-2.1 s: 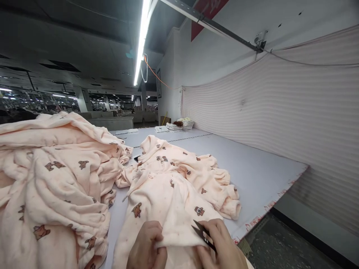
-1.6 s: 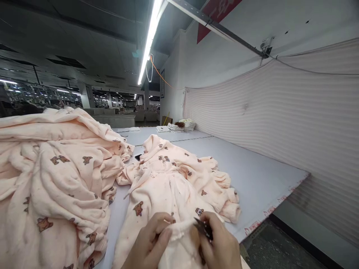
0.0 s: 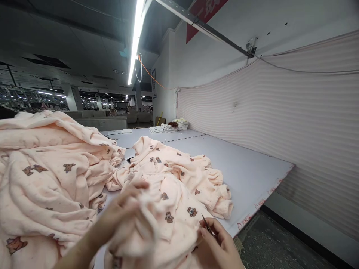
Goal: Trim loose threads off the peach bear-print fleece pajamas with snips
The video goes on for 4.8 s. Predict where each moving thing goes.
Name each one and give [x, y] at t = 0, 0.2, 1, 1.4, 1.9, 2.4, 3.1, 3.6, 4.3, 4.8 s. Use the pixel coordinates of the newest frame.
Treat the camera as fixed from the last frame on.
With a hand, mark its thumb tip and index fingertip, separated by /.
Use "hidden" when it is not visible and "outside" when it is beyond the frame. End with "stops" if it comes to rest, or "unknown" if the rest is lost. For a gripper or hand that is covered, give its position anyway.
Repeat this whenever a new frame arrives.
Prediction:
black thread snips: [207, 226] [212, 234] [207, 215] [188, 211] [190, 215] [185, 212] [200, 223] [210, 213] [192, 181] [199, 213]
peach bear-print fleece pajama garment: [163, 217] [154, 209] [164, 201] [161, 197] [159, 197] [159, 196] [162, 199] [162, 199] [164, 208] [155, 202]
right hand: [201, 225]/[200, 227] [205, 229]/[201, 223] [205, 214]/[205, 213] [192, 214]/[185, 208] [186, 215]/[181, 206] [188, 215]/[184, 208] [197, 222]/[192, 217] [205, 212]/[202, 214] [190, 183]/[188, 183] [191, 209]/[189, 213]

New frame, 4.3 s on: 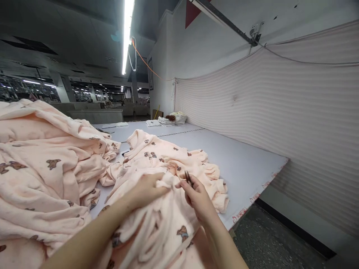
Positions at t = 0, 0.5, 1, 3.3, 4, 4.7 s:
black thread snips: [188, 179] [195, 213] [189, 220] [205, 204] [200, 211] [181, 213]
peach bear-print fleece pajama garment: [157, 209] [148, 203] [151, 199] [149, 199] [151, 195] [143, 194]
left hand: [162, 187]/[164, 186] [173, 219]/[177, 215] [164, 208]/[160, 204] [173, 203]/[174, 207] [166, 206]/[164, 206] [162, 212]/[168, 210]
right hand: [186, 182]/[184, 182] [187, 209]/[185, 213] [185, 221]/[182, 218] [202, 203]/[199, 208] [193, 207]/[191, 210] [179, 212]/[179, 205]

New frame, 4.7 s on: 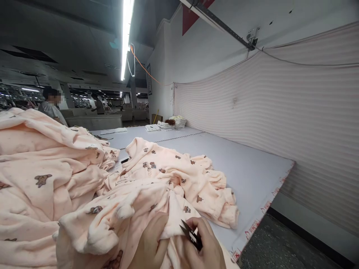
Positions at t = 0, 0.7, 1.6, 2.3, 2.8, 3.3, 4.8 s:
black thread snips: [191, 235] [184, 227] [190, 230] [185, 229] [210, 249] [210, 251] outside
peach bear-print fleece pajama garment: [146, 213] [147, 210] [146, 216] [142, 218] [151, 229] [144, 230] [141, 250]
left hand: [169, 235]/[175, 232] [163, 217]/[170, 217] [166, 220]/[168, 218] [170, 225]/[174, 233] [158, 209]/[158, 203] unknown
right hand: [189, 235]/[188, 225] [184, 229]/[179, 222] [186, 228]/[182, 221] [179, 234]/[180, 214] [204, 246]/[205, 247] [204, 246]/[196, 250] outside/[192, 266]

